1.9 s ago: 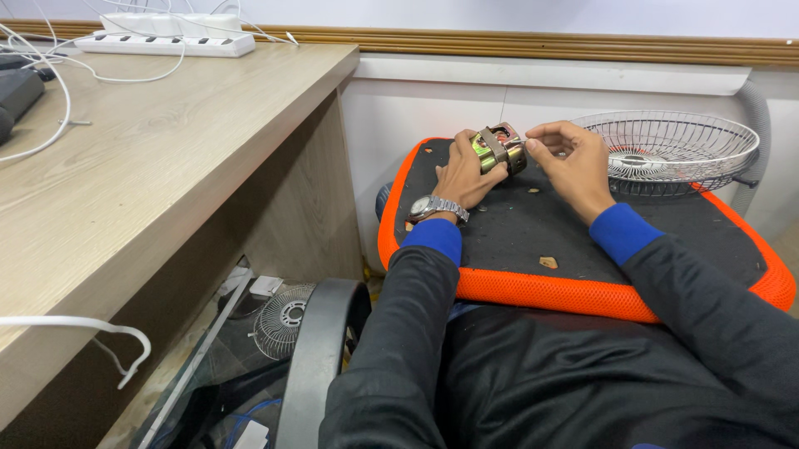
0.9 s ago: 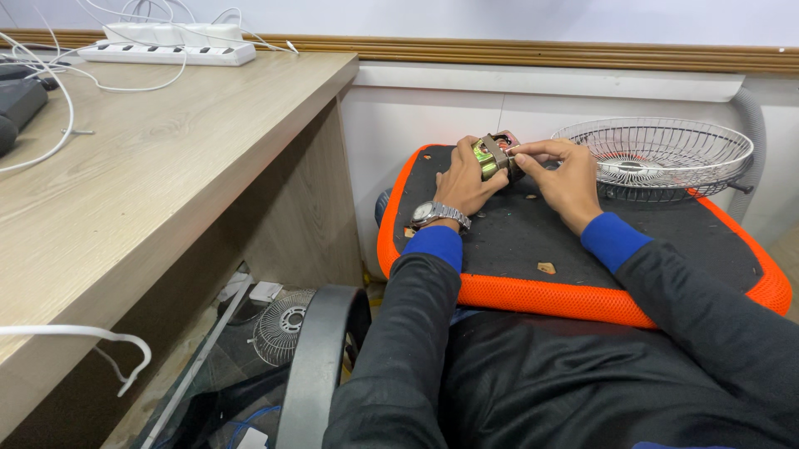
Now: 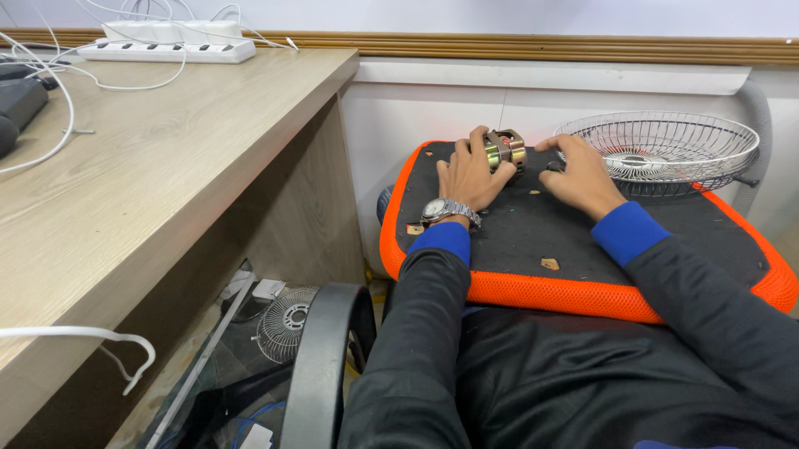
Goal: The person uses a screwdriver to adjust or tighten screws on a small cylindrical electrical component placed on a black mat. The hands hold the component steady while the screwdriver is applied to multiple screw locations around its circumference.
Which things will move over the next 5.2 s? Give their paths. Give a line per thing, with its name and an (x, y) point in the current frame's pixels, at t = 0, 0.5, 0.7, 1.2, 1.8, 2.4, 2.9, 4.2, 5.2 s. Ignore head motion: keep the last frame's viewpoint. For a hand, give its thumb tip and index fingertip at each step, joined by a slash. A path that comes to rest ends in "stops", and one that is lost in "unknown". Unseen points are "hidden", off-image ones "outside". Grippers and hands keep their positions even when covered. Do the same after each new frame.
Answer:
red and black screwdriver: (556, 167) (553, 174) (553, 176) (560, 159) (593, 121) (579, 122) stops
left hand: (512, 168)/(483, 128) (510, 162)/(476, 127) (507, 161)/(477, 130) (504, 161)/(478, 129) (493, 151)/(479, 134) (491, 148)/(478, 133) (491, 149)/(478, 133) (492, 153)/(476, 137) (490, 148)/(464, 127)
right hand: (545, 176)/(544, 149) (554, 193)/(537, 174) (549, 193)/(549, 162) (556, 143)/(546, 142) (604, 116)/(663, 95) (584, 117)/(641, 97) (582, 121)/(638, 101) (598, 113)/(643, 91) (595, 112)/(637, 86)

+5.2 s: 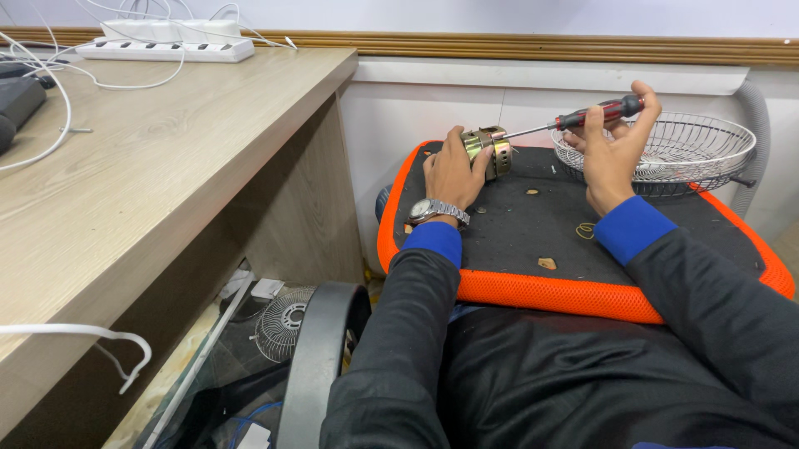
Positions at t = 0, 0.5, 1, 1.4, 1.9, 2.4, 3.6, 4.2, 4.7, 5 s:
left hand: (489, 148)/(462, 127) (487, 150)/(465, 133) (504, 174)/(462, 130) (503, 177)/(465, 130) (501, 176)/(463, 131) (500, 166)/(452, 133) (501, 186)/(455, 140) stops

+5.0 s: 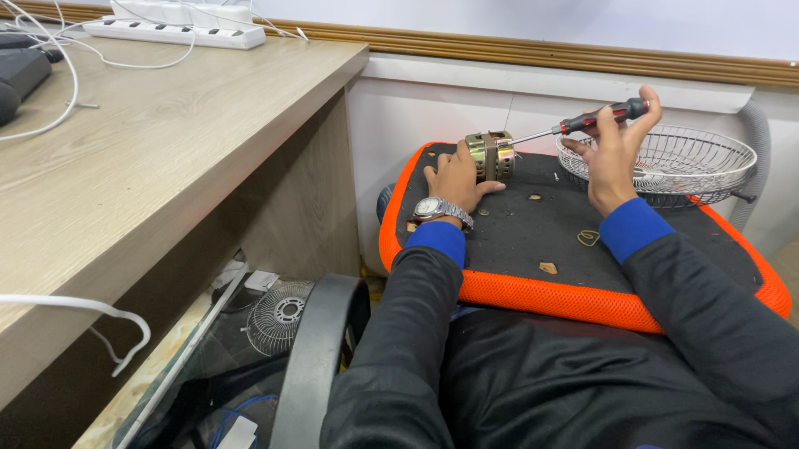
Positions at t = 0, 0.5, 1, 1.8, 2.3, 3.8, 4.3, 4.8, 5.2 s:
left hand: (504, 190)/(464, 144) (502, 187)/(463, 147) (502, 186)/(461, 146) (503, 184)/(464, 144) (504, 186)/(466, 145) (505, 186)/(471, 124) (504, 184)/(486, 127) (505, 184)/(482, 130) (504, 183)/(479, 129)
right hand: (603, 111)/(643, 87) (597, 125)/(636, 95) (594, 118)/(636, 91) (591, 123)/(639, 88) (603, 112)/(637, 92) (604, 129)/(642, 98) (604, 116)/(637, 92) (603, 116)/(641, 92) (595, 125)/(636, 97)

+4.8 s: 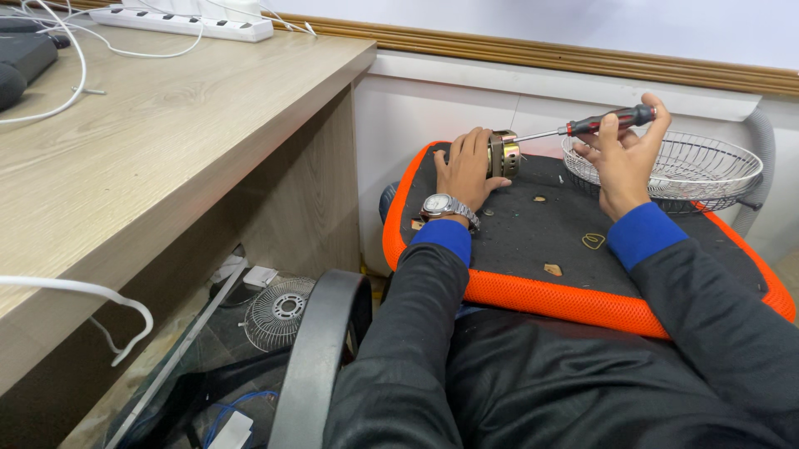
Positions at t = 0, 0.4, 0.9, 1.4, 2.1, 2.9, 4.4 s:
left hand: (509, 186)/(487, 131) (508, 185)/(484, 130) (508, 185)/(480, 127) (508, 185)/(483, 134) (508, 185)/(479, 132) (508, 186)/(463, 130) (509, 188)/(468, 137)
right hand: (608, 120)/(646, 96) (600, 129)/(642, 102) (608, 123)/(638, 106) (609, 118)/(644, 96) (601, 125)/(641, 100) (602, 123)/(645, 98) (623, 109)/(614, 122)

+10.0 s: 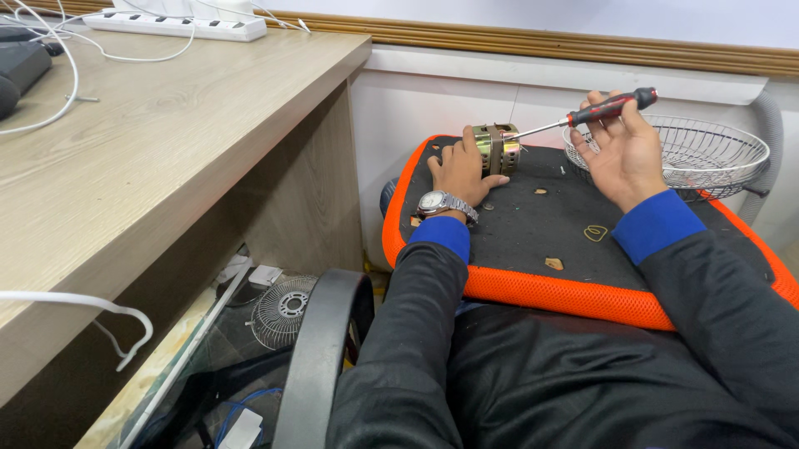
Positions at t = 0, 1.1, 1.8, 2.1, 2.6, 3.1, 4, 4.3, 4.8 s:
right hand: (635, 97)/(613, 96) (631, 95)/(605, 116) (631, 102)/(609, 105) (641, 107)/(605, 110) (632, 101)/(602, 107) (624, 99)/(605, 111) (627, 98)/(610, 111) (634, 99)/(609, 103) (625, 99)/(602, 109)

